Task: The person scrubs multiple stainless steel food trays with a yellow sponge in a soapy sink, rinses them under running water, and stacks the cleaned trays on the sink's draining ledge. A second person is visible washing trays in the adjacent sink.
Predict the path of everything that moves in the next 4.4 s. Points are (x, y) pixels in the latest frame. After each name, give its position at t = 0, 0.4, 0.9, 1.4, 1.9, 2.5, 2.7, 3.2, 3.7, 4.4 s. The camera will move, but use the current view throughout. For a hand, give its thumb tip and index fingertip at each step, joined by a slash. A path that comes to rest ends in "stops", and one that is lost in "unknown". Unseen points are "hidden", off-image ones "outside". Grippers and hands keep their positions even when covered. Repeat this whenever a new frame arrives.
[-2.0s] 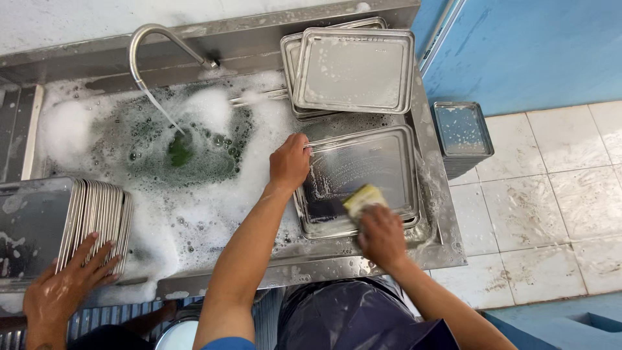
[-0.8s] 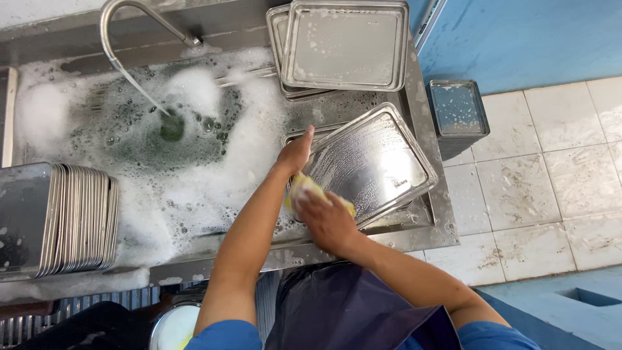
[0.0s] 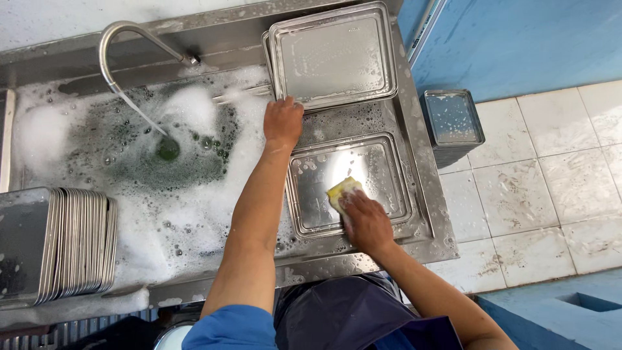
yellow sponge: (345, 194) (330, 163) (344, 150) (382, 202) (406, 167) (352, 125) (310, 211) (370, 169) (332, 188) (370, 195)
stainless steel tray: (348, 185) (348, 181) (349, 179) (344, 170) (346, 174) (356, 171) (357, 169) (348, 51) (321, 57) (321, 57)
left hand: (296, 114)/(300, 110) (320, 141)/(318, 136) (320, 150)/(313, 140) (303, 135)/(302, 121) (342, 227)/(352, 200) (315, 159)/(302, 159) (305, 148)/(297, 150) (317, 102)/(319, 96) (317, 141)/(316, 133) (305, 143)/(306, 134)
right hand: (347, 218)/(344, 202) (309, 193)/(312, 169) (326, 174)/(331, 150) (390, 205)/(386, 186) (408, 190)/(405, 163) (344, 152)/(343, 139) (318, 240)/(309, 224) (362, 192)/(362, 176) (332, 214)/(330, 201) (370, 220)/(365, 202)

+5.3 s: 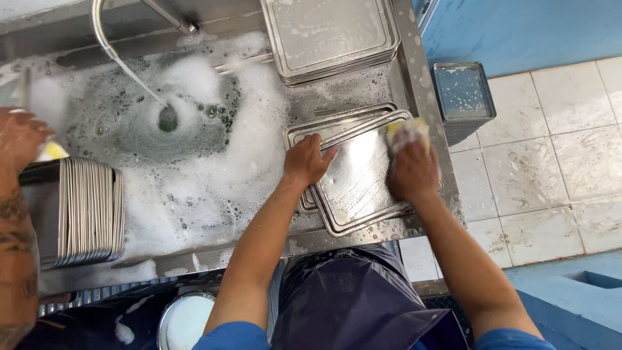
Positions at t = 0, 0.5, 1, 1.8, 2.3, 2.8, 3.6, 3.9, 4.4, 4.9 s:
yellow sponge: (407, 136) (348, 189) (377, 148) (325, 153) (401, 164) (369, 155) (310, 210) (436, 136) (384, 138) (390, 129)
stainless steel tray: (369, 173) (396, 119) (328, 23) (327, 28) (327, 28) (327, 28) (327, 28) (327, 28) hidden hidden
stainless steel tray: (340, 154) (340, 154) (340, 154) (352, 156) (353, 161) (351, 175) (341, 179) (348, 99) (324, 13) (335, 32)
left hand: (335, 150)/(318, 144) (326, 126)/(312, 127) (296, 89)/(303, 79) (317, 123)/(313, 113) (313, 125)/(307, 116) (353, 204)/(355, 180) (300, 125)/(304, 141) (321, 105)/(306, 82) (317, 67)/(324, 50) (333, 131)/(328, 120)
right hand: (396, 158)/(388, 135) (354, 219)/(343, 200) (370, 163)/(369, 156) (303, 186)/(308, 169) (406, 177)/(405, 161) (370, 181)/(356, 161) (309, 235)/(296, 222) (426, 156)/(426, 142) (365, 165)/(372, 147) (359, 154)/(379, 126)

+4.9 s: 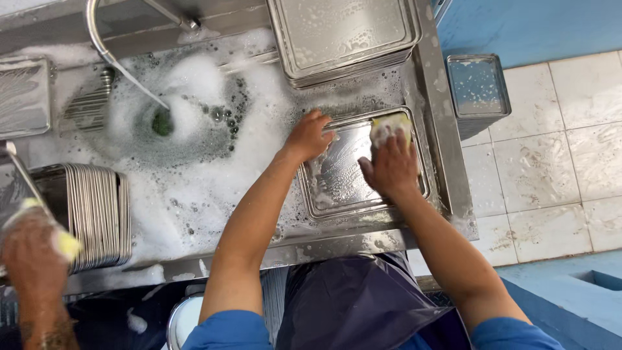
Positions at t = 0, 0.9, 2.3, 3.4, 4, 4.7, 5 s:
yellow sponge: (391, 130) (445, 142) (338, 165) (322, 163) (385, 168) (380, 181) (399, 166)
stainless steel tray: (362, 162) (348, 168) (409, 52) (322, 52) stops
stainless steel tray: hidden hidden (350, 168) (352, 169) (344, 171) (362, 189) (355, 197)
left hand: (332, 132)/(327, 120) (327, 130)/(322, 113) (346, 92)/(327, 83) (323, 134)/(317, 124) (328, 126)/(324, 113) (350, 197)/(345, 176) (327, 173)/(312, 169)
right hand: (359, 157)/(379, 127) (446, 159)/(450, 137) (340, 193)/(341, 182) (292, 191)/(303, 161) (383, 187)/(379, 173) (374, 203)/(369, 186) (381, 183)/(380, 170)

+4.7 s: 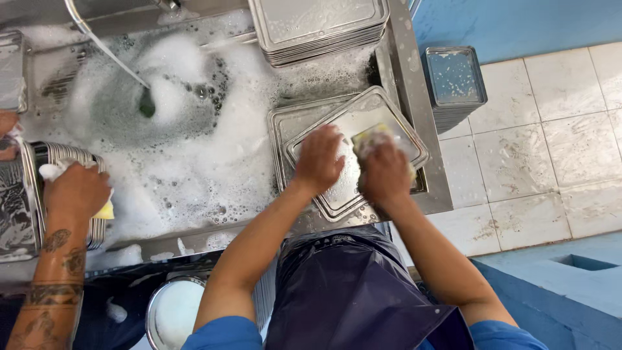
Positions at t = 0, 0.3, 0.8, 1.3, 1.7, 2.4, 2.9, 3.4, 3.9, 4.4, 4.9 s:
yellow sponge: (374, 143) (394, 131) (363, 162) (376, 128) (369, 132) (389, 156) (378, 155) (320, 178) (399, 142) (421, 164) (421, 164)
stainless steel tray: (357, 154) (349, 165) (385, 89) outside (325, 6) (325, 6) (325, 6) (325, 6) hidden hidden hidden
stainless steel tray: (326, 144) (326, 144) (326, 144) (326, 144) (346, 125) (350, 119) (367, 163) (367, 172) (378, 5) outside hidden
stack of steel trays: (320, 20) (320, 20) (320, 20) (320, 20) (320, 20) (320, 20) (320, 20) (320, 20) (320, 20) (320, 20) outside
left hand: (344, 158)/(340, 137) (322, 137)/(308, 135) (330, 107)/(318, 97) (304, 38)/(316, 26) (321, 104)/(320, 89) (310, 90)/(314, 83) (364, 197)/(364, 194) (324, 129)/(312, 153) (299, 74)/(289, 66) (290, 35)/(280, 15) (270, 23)/(258, 16)
right hand: (367, 165)/(363, 149) (375, 147)/(375, 135) (356, 181)/(352, 172) (362, 135)/(365, 127) (360, 143)/(355, 125) (396, 162)/(394, 141) (376, 175)/(371, 165) (314, 205)/(310, 194) (395, 147)/(399, 125) (380, 11)/outside (391, 13)/(385, 16)

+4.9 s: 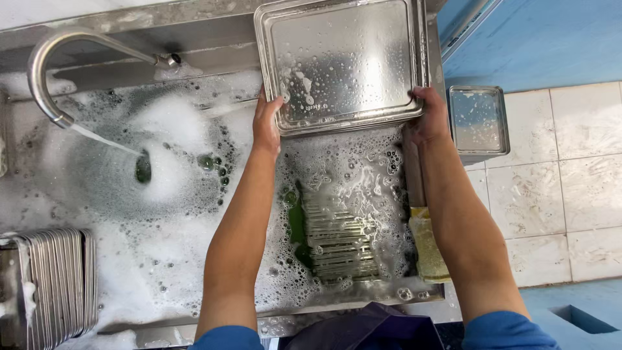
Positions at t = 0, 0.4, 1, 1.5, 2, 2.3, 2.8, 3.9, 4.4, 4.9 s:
stack of steel trays: (342, 66) (334, 77) (336, 85) (353, 105) (330, 257) outside outside outside stops
left hand: (279, 99)/(267, 82) (277, 135)/(270, 98) (314, 67)/(285, 23) (292, 146)/(282, 120) (276, 342)/(256, 295) outside outside outside outside outside
right hand: (422, 90)/(414, 90) (404, 124)/(400, 87) (355, 76)/(386, 17) (416, 121)/(414, 111) (419, 259)/(399, 234) (375, 343)/(346, 307) outside outside outside outside/(294, 340)

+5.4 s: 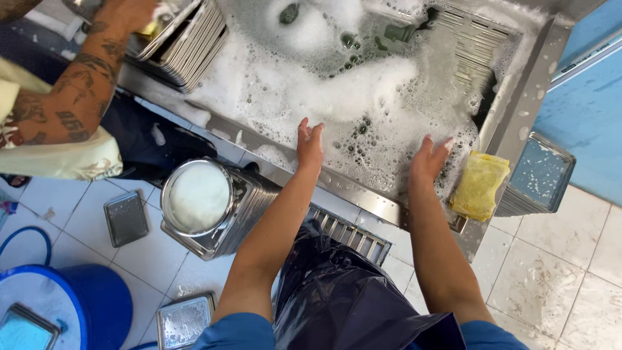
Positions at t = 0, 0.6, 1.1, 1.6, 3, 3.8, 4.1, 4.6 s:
bunch of nested steel trays: hidden hidden (390, 33) (385, 30) (343, 52) (353, 129) (389, 139) (400, 139)
left hand: (321, 124)/(307, 116) (336, 26)/(330, 27) outside/(356, 11) (366, 10)/(347, 21) (335, 59)/(315, 33) (337, 163)/(320, 132) (357, 171)/(347, 127) (374, 169)/(362, 121)
right hand: (428, 134)/(454, 134) (376, 33)/(376, 32) (395, 5)/(408, 27) (388, 0)/(407, 29) (339, 50)/(354, 42) (368, 171)/(361, 181) (378, 176)/(398, 158) (396, 174)/(392, 163)

